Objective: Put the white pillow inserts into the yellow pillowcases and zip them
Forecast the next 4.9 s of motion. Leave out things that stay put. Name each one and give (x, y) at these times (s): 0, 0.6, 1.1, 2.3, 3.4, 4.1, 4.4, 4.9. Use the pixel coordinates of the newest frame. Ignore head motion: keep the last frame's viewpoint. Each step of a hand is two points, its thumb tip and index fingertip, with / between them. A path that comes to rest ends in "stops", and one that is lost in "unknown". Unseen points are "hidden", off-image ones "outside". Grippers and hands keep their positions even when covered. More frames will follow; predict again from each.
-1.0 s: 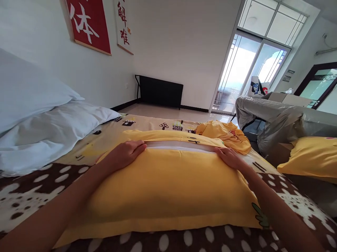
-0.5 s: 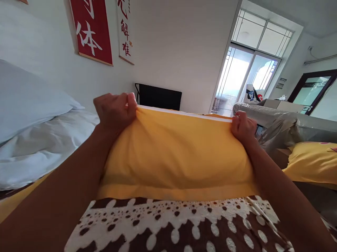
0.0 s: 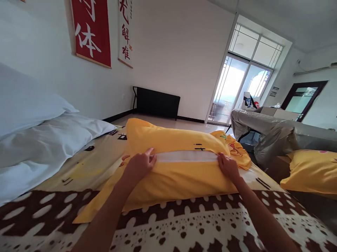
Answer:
yellow rabbit pillowcase with white insert: (176, 165) (178, 159) (180, 159) (196, 160) (192, 160) stops
left hand: (154, 156)/(153, 151) (150, 159)/(154, 157) (154, 167)/(146, 178) (163, 176)/(155, 189) (152, 179)/(155, 178) (142, 176)/(143, 180) (136, 175)/(137, 175) (155, 163)/(153, 167)
right hand: (220, 156)/(219, 154) (237, 163)/(235, 162) (222, 170)/(216, 167) (140, 195)/(138, 194) (150, 184)/(145, 192) (154, 178)/(151, 187) (164, 171)/(160, 180) (164, 173)/(158, 179)

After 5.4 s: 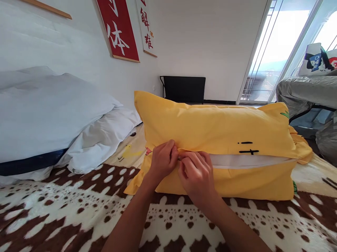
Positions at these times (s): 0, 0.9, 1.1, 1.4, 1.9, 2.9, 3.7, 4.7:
yellow rabbit pillowcase with white insert: (216, 150) (214, 148) (215, 148) (214, 148) (213, 149) (212, 149) (212, 148) (209, 147)
left hand: (174, 146)/(172, 154) (182, 150)/(170, 157) (182, 149)/(170, 157) (182, 149)/(171, 158) (182, 150)/(170, 157) (182, 149)/(171, 157) stops
right hand: (186, 161)/(183, 169) (189, 154)/(190, 162) (192, 154)/(192, 163) (196, 154)/(195, 163) (201, 153)/(200, 162) (211, 152)/(211, 160) (221, 151)/(222, 158) (251, 151)/(255, 158)

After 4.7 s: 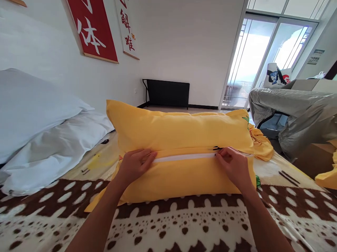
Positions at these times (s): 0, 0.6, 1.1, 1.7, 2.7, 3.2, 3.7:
yellow rabbit pillowcase with white insert: (182, 153) (184, 150) (180, 151) (175, 150) (175, 149) (178, 151) (179, 152)
left hand: (155, 154)/(149, 162) (205, 164)/(212, 154) (217, 149)/(217, 154) (223, 155)/(215, 158) (241, 154)/(242, 155) (253, 152)/(248, 152) (257, 152)/(249, 155)
right hand: (218, 154)/(222, 160) (227, 157)/(229, 164) (231, 154)/(233, 161) (242, 154)/(244, 158) (246, 166)/(243, 169) (249, 165)/(246, 169) (259, 161)/(257, 164)

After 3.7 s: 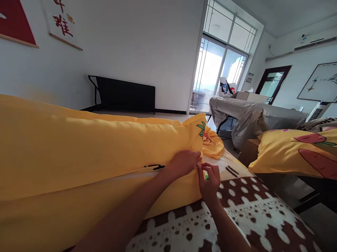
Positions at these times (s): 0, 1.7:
yellow rabbit pillowcase with white insert: (103, 175) (110, 180)
left hand: (201, 158)/(196, 162) outside/(13, 188)
right hand: (202, 167)/(200, 170) (207, 174)/(205, 175)

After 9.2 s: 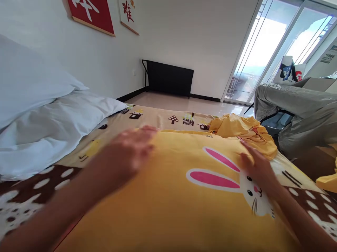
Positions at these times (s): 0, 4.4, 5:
empty yellow pillowcase: (241, 133) (221, 143) (192, 165)
left hand: (155, 150)/(158, 136) (185, 144)/(196, 147) unknown
right hand: (240, 157)/(238, 144) (222, 144)/(218, 138) (206, 169)/(203, 146)

